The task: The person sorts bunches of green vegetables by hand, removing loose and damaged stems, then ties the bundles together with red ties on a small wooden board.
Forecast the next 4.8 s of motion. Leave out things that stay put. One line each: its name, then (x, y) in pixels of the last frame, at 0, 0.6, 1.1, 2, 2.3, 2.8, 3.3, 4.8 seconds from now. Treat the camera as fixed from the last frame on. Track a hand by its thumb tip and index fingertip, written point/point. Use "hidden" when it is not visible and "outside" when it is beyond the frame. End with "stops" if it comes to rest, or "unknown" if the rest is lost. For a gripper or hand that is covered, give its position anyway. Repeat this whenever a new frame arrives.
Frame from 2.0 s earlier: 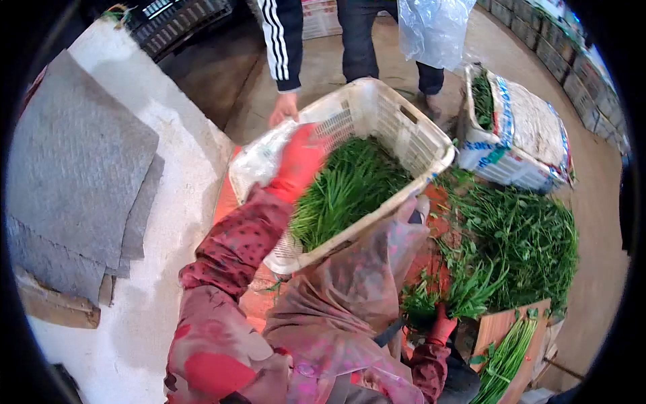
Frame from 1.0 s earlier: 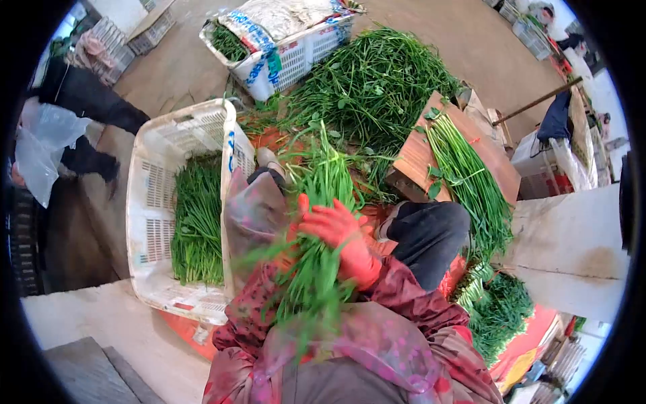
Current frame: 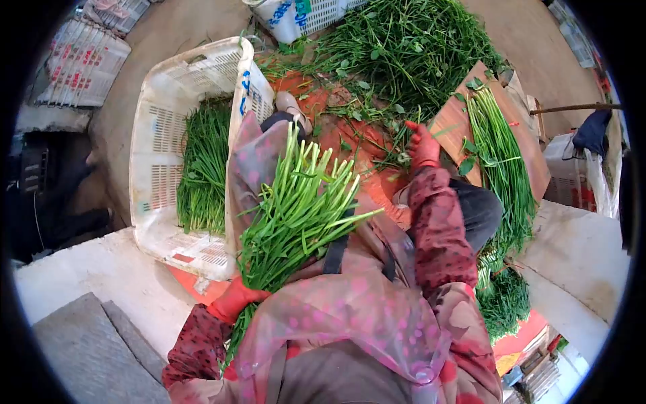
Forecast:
bunch of green garlic chives: (288, 230) (287, 236) (290, 235) (294, 229) (300, 229) (301, 224) (300, 233) (248, 203)
left hand: (272, 297)/(274, 271) (280, 297)/(282, 274) (282, 294)/(280, 271) (275, 290)/(280, 270) (275, 289)/(276, 274) (274, 288)/(270, 268) (271, 289)/(272, 273) (248, 259)/(251, 247)
right hand: (408, 127)/(400, 126) (425, 129)/(418, 132) (314, 193)/(299, 189) (389, 85)/(402, 77) (344, 168)/(354, 165) (316, 132)/(317, 135) (303, 172)/(315, 166) (274, 209)/(277, 220)

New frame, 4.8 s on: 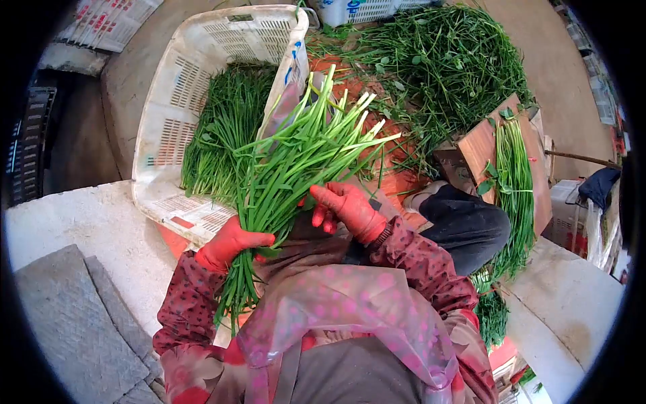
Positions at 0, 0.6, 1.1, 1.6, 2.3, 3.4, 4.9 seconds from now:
bunch of green garlic chives: (283, 177) (292, 178) (289, 179) (282, 180) (282, 178) (287, 187) (298, 183)
right hand: (313, 189)/(310, 201) (365, 167)/(362, 171) (347, 174)/(338, 164) (328, 150)/(321, 152) (317, 154)/(314, 152) (338, 134)/(337, 113) (407, 90)/(406, 90)

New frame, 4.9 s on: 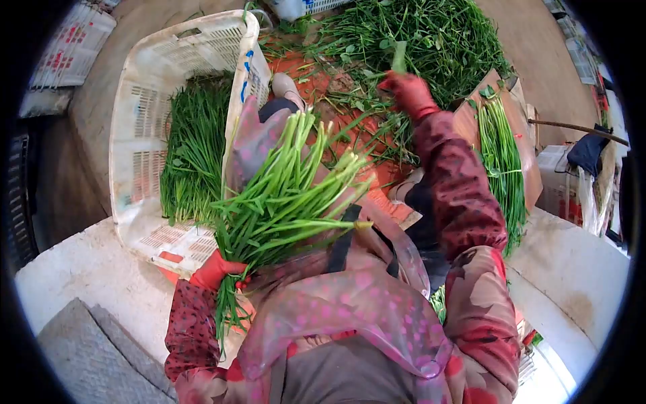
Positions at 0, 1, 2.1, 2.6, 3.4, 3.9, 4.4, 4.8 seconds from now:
bunch of green garlic chives: (275, 207) (308, 153) (362, 235) (337, 241) (326, 239) (322, 241) (315, 252) (315, 235)
left hand: (251, 269)/(254, 258) (259, 205)/(262, 179) (355, 256)/(362, 225) (322, 265)/(323, 246) (313, 262)/(312, 241) (314, 255)/(315, 236) (313, 255)/(315, 240) (304, 253)/(305, 238)
right hand: (378, 85)/(376, 84) (364, 218)/(347, 224) (415, 147)/(377, 142) (362, 178)/(348, 160) (393, 126)/(386, 135) (324, 207)/(327, 196) (309, 233)/(309, 221) (389, 82)/(384, 86)

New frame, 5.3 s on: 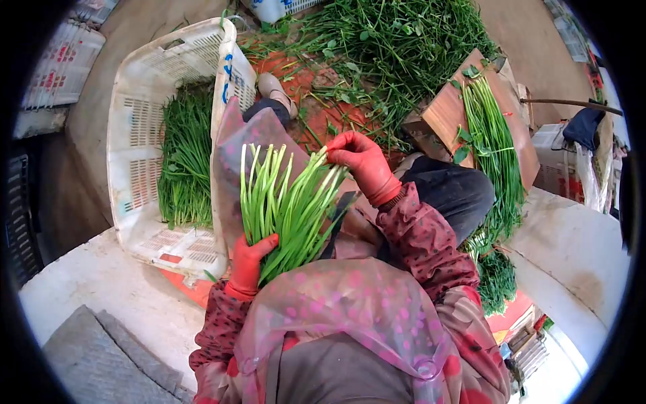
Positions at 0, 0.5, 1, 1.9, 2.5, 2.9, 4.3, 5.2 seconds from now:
left hand: (273, 238)/(276, 226) (270, 241)/(271, 230) (264, 240)/(268, 228) (272, 244)/(273, 231) (263, 238)/(266, 225) (279, 240)/(282, 223) (261, 237)/(271, 224) (291, 239)/(304, 226)
right hand: (331, 155)/(331, 148) (316, 183)/(319, 167) (328, 165)/(322, 151) (337, 159)/(339, 175) (390, 120)/(381, 120) (346, 169)/(337, 166) (431, 102)/(424, 89) (294, 147)/(277, 134)

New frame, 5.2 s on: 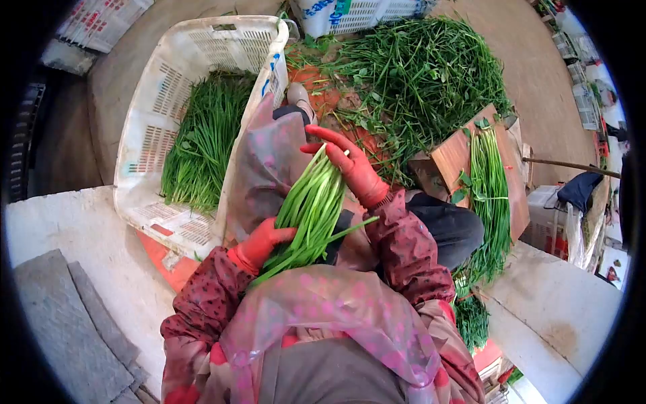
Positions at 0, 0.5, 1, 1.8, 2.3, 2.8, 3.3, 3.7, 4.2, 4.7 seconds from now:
bunch of green garlic chives: (307, 217) (326, 221) (428, 126) (429, 97) (395, 162) (402, 177) (379, 160) (382, 134) (323, 178) (294, 191)
left hand: (298, 231)/(311, 224) (318, 228)/(334, 227) (355, 174)/(358, 152) (393, 226)/(391, 201) (400, 162)/(397, 135) (334, 204)/(319, 180) (327, 156)/(347, 158) (359, 211)/(370, 205) (290, 238)/(294, 233) (247, 264)/(252, 257)
right hand: (329, 146)/(311, 133) (346, 146)/(337, 136) outside (458, 24)/(472, 28) (393, 85)/(403, 86) (411, 104)/(416, 109) (321, 199)/(332, 197) (362, 225)/(358, 206) (347, 178)/(329, 173) (452, 147)/(457, 138)

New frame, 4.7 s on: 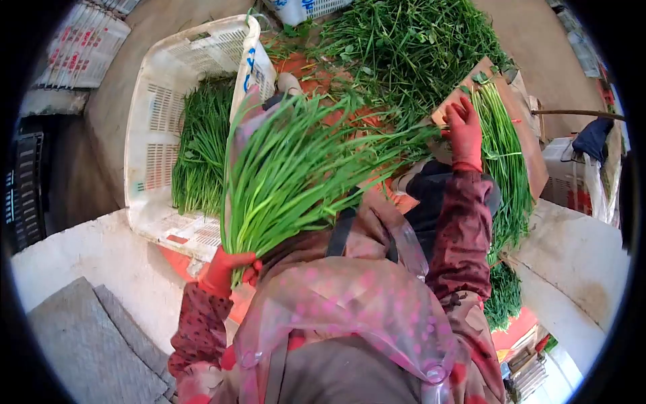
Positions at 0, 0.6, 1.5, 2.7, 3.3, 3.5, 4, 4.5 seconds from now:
bunch of green garlic chives: (288, 177) (363, 63) (277, 170) (295, 202) (261, 182) (274, 98) (441, 156) (422, 203)
left hand: (251, 258)/(257, 250) (262, 106)/(283, 66) (197, 210)/(229, 187) (208, 198)/(247, 185) (185, 185)/(218, 163) (192, 139)/(206, 106) (348, 207)/(348, 197) (346, 210)/(344, 206)
right hand: (446, 103)/(452, 94) (358, 130)/(351, 134) (334, 181)/(335, 170) (346, 172)/(349, 171) (322, 188)/(319, 170) (369, 181)/(375, 179) (443, 128)/(408, 114) (537, 223)/(532, 214)

